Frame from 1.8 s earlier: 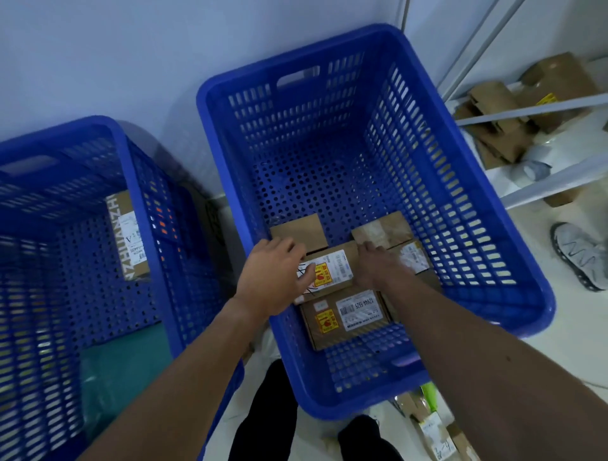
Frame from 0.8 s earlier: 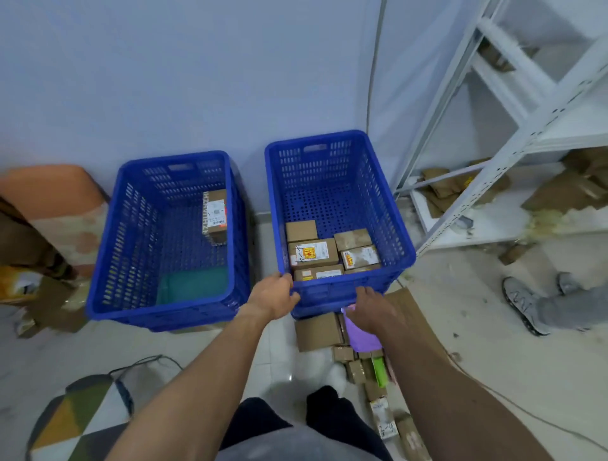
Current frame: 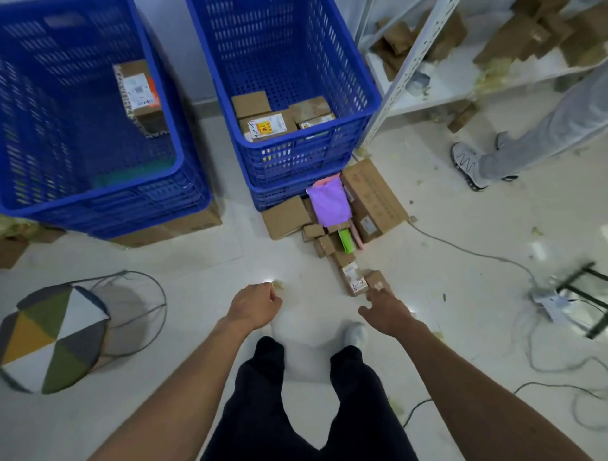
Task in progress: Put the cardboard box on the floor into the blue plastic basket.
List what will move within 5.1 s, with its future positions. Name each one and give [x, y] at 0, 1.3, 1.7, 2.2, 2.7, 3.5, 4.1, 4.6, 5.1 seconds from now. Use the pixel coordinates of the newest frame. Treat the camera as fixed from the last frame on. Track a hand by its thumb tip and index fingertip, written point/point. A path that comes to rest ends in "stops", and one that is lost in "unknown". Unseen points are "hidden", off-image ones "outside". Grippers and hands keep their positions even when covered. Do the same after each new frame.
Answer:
small cardboard box with barcode label and handwriting: [353, 278] [350, 284] [357, 285] [346, 266] [339, 178] [320, 49] [297, 80] [300, 90] [300, 88]
left hand: [275, 297]/[273, 301] [320, 284]/[318, 285] [321, 270]/[317, 272] [303, 245]/[299, 252] [269, 171]/[270, 183] [274, 70]/[271, 81] [259, 87]/[256, 94] [265, 91]/[263, 99] [264, 93]/[262, 102]
right hand: [360, 308]/[369, 300] [345, 288]/[356, 268] [353, 291]/[358, 270] [338, 265]/[354, 238] [328, 185]/[357, 151] [313, 46]/[336, 26] [295, 90]/[295, 60] [302, 101]/[293, 79] [290, 94]/[299, 84]

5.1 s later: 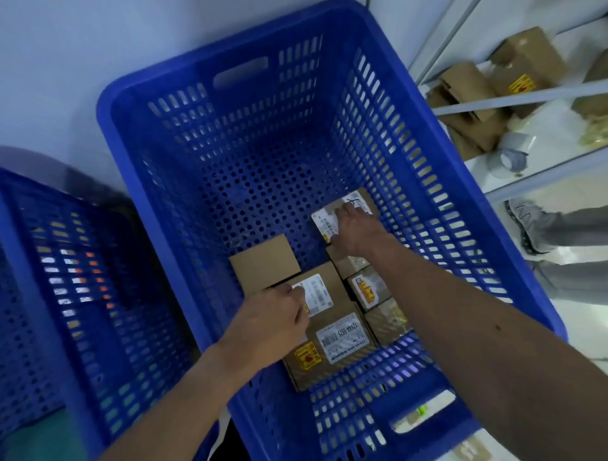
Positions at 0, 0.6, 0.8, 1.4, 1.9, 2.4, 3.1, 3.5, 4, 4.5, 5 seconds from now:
flat taped cardboard box with torn label: [469, 449] [469, 449] [469, 449] [469, 449] [469, 449] [469, 449] [466, 449] [468, 448] outside outside hidden
left hand: [304, 300]/[298, 307] [379, 375]/[362, 353] outside outside outside outside outside outside outside outside unknown
right hand: [331, 235]/[340, 207] [462, 307]/[459, 268] [561, 390]/[555, 330] outside outside outside outside/[473, 436] outside/[473, 433] outside outside unknown

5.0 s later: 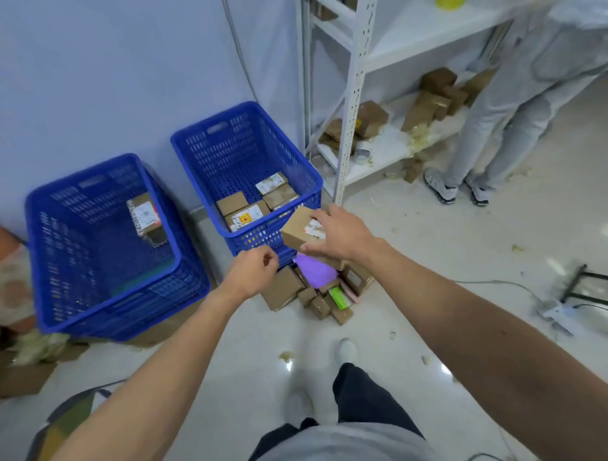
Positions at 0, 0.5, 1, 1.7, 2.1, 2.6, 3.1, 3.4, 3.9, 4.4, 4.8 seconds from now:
flat taped cardboard box with torn label: [310, 234] [285, 153] [259, 156] [279, 203] [290, 206] [290, 212] [290, 207] [290, 207] hidden hidden hidden
left hand: [272, 260]/[278, 264] [252, 208]/[256, 214] [231, 183]/[233, 189] [241, 203]/[239, 209] [243, 207]/[242, 211] [245, 209]/[243, 212] [241, 202]/[240, 207] [243, 197]/[242, 203] [269, 232]/[267, 237] [267, 281]/[269, 284] [283, 317]/[283, 320]
right hand: [302, 247]/[312, 215] [281, 160]/[287, 136] [267, 170]/[259, 139] [282, 203]/[277, 191] [283, 212]/[282, 205] [284, 214]/[289, 207] [282, 201]/[285, 194] [298, 202]/[303, 187] [328, 226]/[330, 214] [336, 287]/[341, 273] [353, 318]/[360, 309]

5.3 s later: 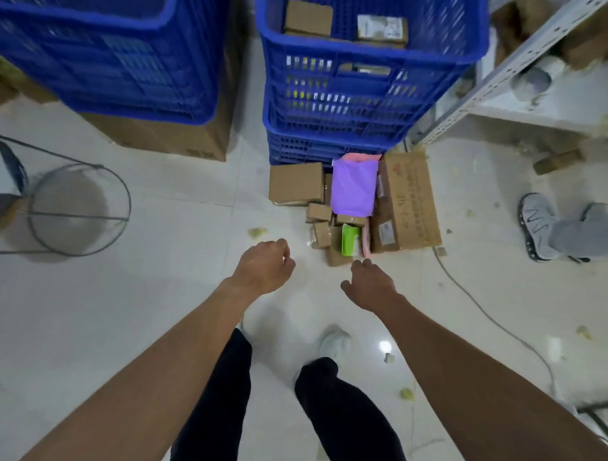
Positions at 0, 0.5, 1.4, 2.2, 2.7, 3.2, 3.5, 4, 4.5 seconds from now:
long taped cardboard box with white label: [321, 235] [319, 234] [341, 230] [528, 36] hidden outside outside outside outside
left hand: [288, 254]/[285, 255] [278, 240]/[276, 241] [283, 225]/[280, 222] outside unknown
right hand: [345, 280]/[356, 269] [313, 243]/[332, 235] [338, 231]/[372, 226] unknown

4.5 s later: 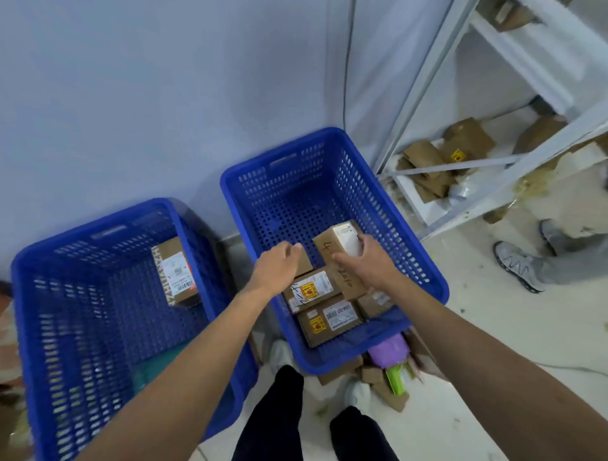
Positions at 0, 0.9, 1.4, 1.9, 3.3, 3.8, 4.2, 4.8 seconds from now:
long taped cardboard box with white label: [344, 258] [362, 271] [364, 277] [371, 276] stops
small cardboard box with white label: [371, 375] [371, 375] [371, 375] [371, 375] [371, 375] [371, 375] [374, 372] [387, 395]
left hand: [301, 241]/[297, 261] [318, 273]/[314, 278] [320, 276]/[317, 282] [332, 289]/[327, 297] [398, 457]/[392, 452] [383, 397]/[371, 387] [386, 376]/[366, 364] [399, 408]/[375, 393]
right hand: [332, 254]/[356, 236] [369, 274]/[354, 254] [365, 288]/[361, 257] [389, 289]/[387, 273] outside [422, 428]/[422, 420] [399, 416]/[401, 408] [422, 437]/[424, 428]

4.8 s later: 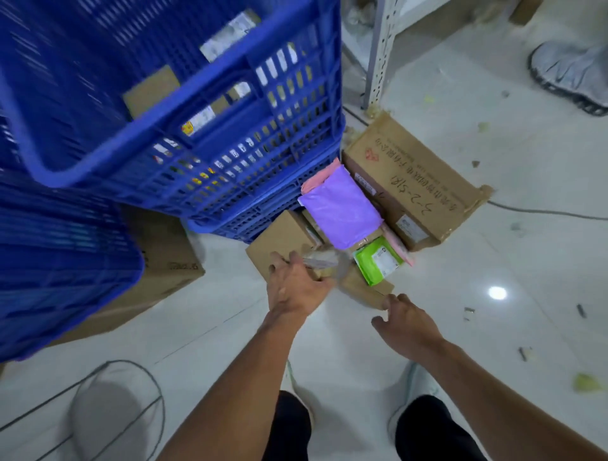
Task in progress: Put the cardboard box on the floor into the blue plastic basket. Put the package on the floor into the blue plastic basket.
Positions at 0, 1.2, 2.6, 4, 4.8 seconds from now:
small cardboard box with white label: [318, 262] hidden outside [229, 11] outside

